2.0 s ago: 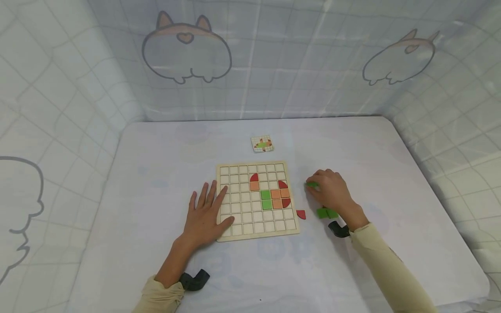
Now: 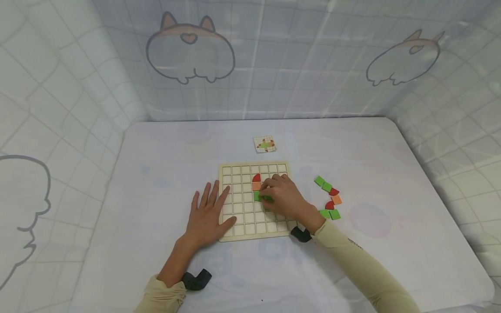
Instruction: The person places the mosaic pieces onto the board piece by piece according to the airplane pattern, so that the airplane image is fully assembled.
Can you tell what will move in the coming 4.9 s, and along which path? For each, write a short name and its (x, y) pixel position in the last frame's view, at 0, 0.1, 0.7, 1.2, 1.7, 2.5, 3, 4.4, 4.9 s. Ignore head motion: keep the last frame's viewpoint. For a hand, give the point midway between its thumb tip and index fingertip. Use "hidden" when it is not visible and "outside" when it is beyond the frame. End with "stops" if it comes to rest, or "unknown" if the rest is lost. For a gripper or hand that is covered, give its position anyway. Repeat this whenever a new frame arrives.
green square tile: (319, 181) (319, 181) (319, 181) (319, 181) (320, 181) (320, 181) (295, 186) (258, 206) (259, 206)
right hand: (254, 201) (254, 201) (253, 202) (257, 201) (295, 189) (311, 182) (285, 189) (254, 212) (270, 212)

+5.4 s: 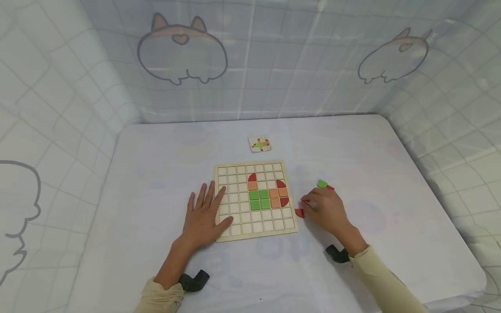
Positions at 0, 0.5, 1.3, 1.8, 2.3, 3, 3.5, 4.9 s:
orange square tile: (332, 197) (331, 197) (318, 197) (304, 195) (268, 211) (256, 215) stops
right hand: (296, 204) (328, 198) (313, 199) (298, 195) (259, 215) (250, 222) (259, 221) (295, 220)

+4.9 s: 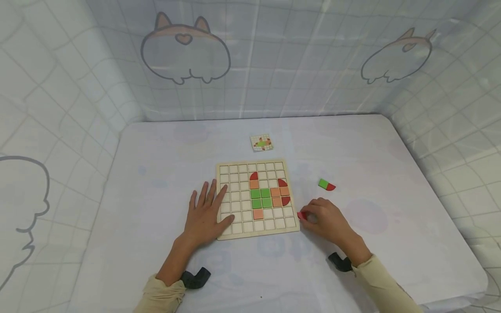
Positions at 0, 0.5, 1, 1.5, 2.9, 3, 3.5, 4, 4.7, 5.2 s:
red quarter-circle tile: (301, 215) (288, 211) (262, 219) (260, 224) stops
green square tile: (323, 183) (323, 183) (323, 183) (323, 183) (323, 183) (323, 183) (323, 183) (323, 183) (319, 184) (276, 188)
right hand: (295, 219) (282, 215) (256, 223) (251, 228) (268, 221) (276, 217) (306, 209) (312, 206) (315, 188) (272, 192)

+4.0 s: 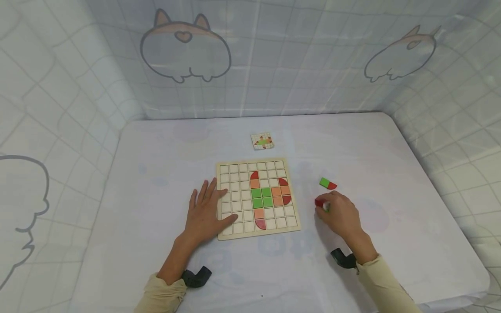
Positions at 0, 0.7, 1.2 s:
green square tile: (325, 183) (320, 183) (277, 188)
right hand: (312, 205) (316, 187) (273, 192)

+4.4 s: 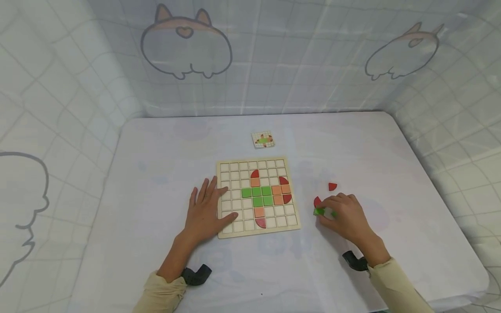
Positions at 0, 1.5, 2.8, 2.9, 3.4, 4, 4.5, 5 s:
green square tile: (319, 211) (247, 203) stops
red quarter-circle tile: (318, 202) (318, 202) hidden hidden (318, 200) (281, 190) (249, 187) (237, 194)
right hand: (313, 215) (242, 209) (286, 203) (294, 201) (306, 203) (272, 190) (240, 191) (228, 195)

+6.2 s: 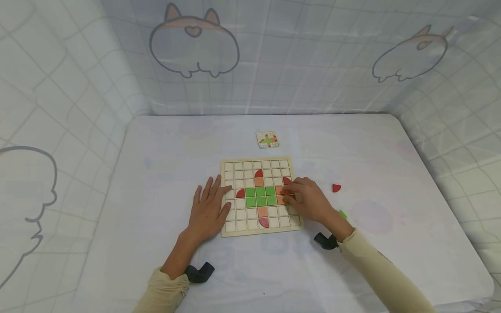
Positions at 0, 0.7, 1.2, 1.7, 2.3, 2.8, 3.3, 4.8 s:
green square tile: (343, 215) (343, 214) (343, 214) (315, 203) (256, 201) (241, 206) stops
right hand: (277, 197) (317, 202) (332, 218) (305, 207) (248, 204) (230, 209) (235, 209) (325, 190)

